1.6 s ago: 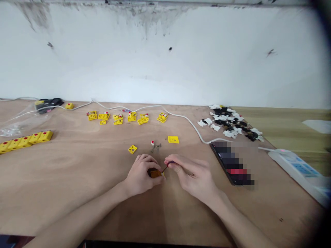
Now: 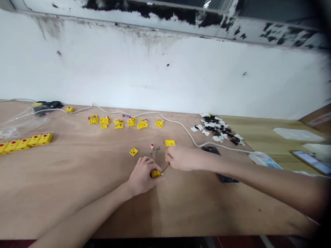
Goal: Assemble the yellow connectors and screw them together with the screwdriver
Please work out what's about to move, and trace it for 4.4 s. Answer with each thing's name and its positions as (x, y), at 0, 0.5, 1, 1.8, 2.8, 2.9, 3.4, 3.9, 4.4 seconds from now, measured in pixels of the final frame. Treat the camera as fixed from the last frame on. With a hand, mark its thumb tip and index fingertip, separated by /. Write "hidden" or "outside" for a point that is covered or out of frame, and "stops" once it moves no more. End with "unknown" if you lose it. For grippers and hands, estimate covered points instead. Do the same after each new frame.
purple and red screwdriver: (168, 165) (177, 140) (174, 144) (175, 144) (171, 151) (171, 151) (170, 151) (174, 156) (172, 159)
left hand: (165, 180)/(162, 175) (164, 178)/(164, 175) (163, 179)/(164, 175) (153, 160)/(153, 159) (155, 162)/(157, 162) (155, 161)/(156, 162) (155, 161)/(156, 163) (161, 178)/(163, 165) (161, 182)/(163, 175)
right hand: (169, 160)/(173, 168) (179, 136)/(179, 138) (181, 139)/(180, 141) (181, 140)/(179, 140) (176, 144)/(173, 144) (176, 144)/(173, 144) (174, 149)/(175, 142) (176, 153)/(179, 142) (173, 160)/(172, 148)

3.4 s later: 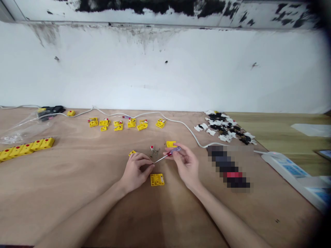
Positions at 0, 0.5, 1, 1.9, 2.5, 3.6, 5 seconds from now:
purple and red screwdriver: (169, 154) (172, 159) (170, 163) (169, 166) stops
left hand: (154, 165)/(155, 166) (160, 183)/(162, 169) (160, 187)/(163, 179) (161, 185)/(163, 185) stops
right hand: (172, 152)/(174, 144) (175, 157)/(178, 144) (171, 164)/(171, 151) (169, 168)/(169, 155) (169, 170)/(168, 157) (169, 173)/(165, 165) (171, 166)/(167, 158)

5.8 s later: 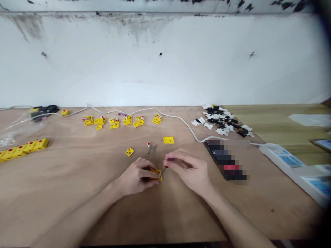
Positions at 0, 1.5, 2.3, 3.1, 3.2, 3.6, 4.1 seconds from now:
purple and red screwdriver: (167, 166) (166, 169) hidden hidden hidden (166, 175) (164, 176)
right hand: (166, 163)/(165, 157) (168, 165)/(165, 165) (179, 189)/(175, 186) (174, 177)/(171, 179) (178, 181)/(173, 183) (169, 169)/(174, 180) (174, 186)/(173, 189)

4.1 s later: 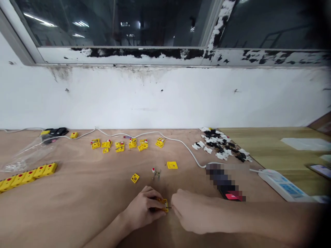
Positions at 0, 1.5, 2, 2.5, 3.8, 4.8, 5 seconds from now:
purple and red screwdriver: (170, 207) hidden hidden hidden (177, 168) (182, 164) (182, 164)
yellow connector housing: (163, 205) (154, 191) hidden hidden (151, 186) stops
small yellow cover with holes: (135, 178) (135, 178) (135, 178) (134, 172) (132, 169) stops

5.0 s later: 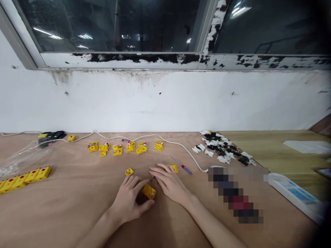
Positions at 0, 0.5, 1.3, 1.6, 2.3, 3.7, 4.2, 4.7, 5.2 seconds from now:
purple and red screwdriver: (184, 167) (184, 167) (184, 167) (184, 167) (184, 167) (184, 167) (184, 167) (184, 167) (180, 160)
red and white button piece: (154, 174) (158, 175) (153, 189) (153, 191) (153, 192) stops
small metal terminal: hidden hidden hidden hidden hidden (157, 180) (151, 192) (146, 188) (138, 183)
left hand: (151, 200)/(151, 182) (146, 198)/(150, 181) (148, 198)/(151, 188) (148, 199)/(151, 189) (148, 199)/(151, 188) (149, 197)/(152, 184) (146, 197)/(153, 194) (144, 189)/(148, 188) (137, 184)/(139, 184)
right hand: (158, 177)/(148, 171) (160, 176)/(155, 173) (154, 189)/(151, 188) (153, 191)/(151, 190) (152, 189)/(150, 190) (160, 180)/(157, 181) (151, 192)/(150, 196) (167, 173)/(165, 174) (181, 162)/(182, 162)

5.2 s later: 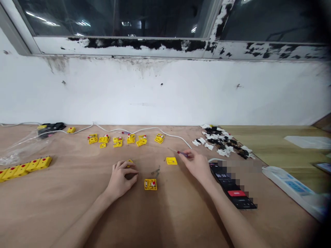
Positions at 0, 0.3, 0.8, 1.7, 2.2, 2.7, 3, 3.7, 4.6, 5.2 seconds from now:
purple and red screwdriver: (180, 153) (155, 153) (140, 160) (135, 165) (139, 164) (142, 161) (144, 154) (143, 154) (145, 154) (161, 144)
small metal terminal: (138, 174) (137, 175) (137, 175) (139, 175) (138, 177) (138, 174) (135, 169) (129, 165) (133, 172) (134, 170)
left hand: (136, 175)/(138, 174) (137, 176)/(138, 174) (137, 175)/(139, 175) (138, 176)/(141, 175) (135, 174)/(140, 179) (137, 176)/(141, 175) (136, 170)/(137, 170) (131, 164)/(133, 170) (136, 171)/(136, 180) (134, 167)/(141, 171)
right hand: (181, 155)/(182, 155) (156, 149)/(158, 141) (138, 161)/(137, 156) (136, 163)/(132, 161) (140, 161)/(133, 161) (141, 157)/(139, 154) (146, 150)/(145, 147) (148, 148)/(149, 146) (149, 148)/(145, 141) (159, 144)/(156, 137)

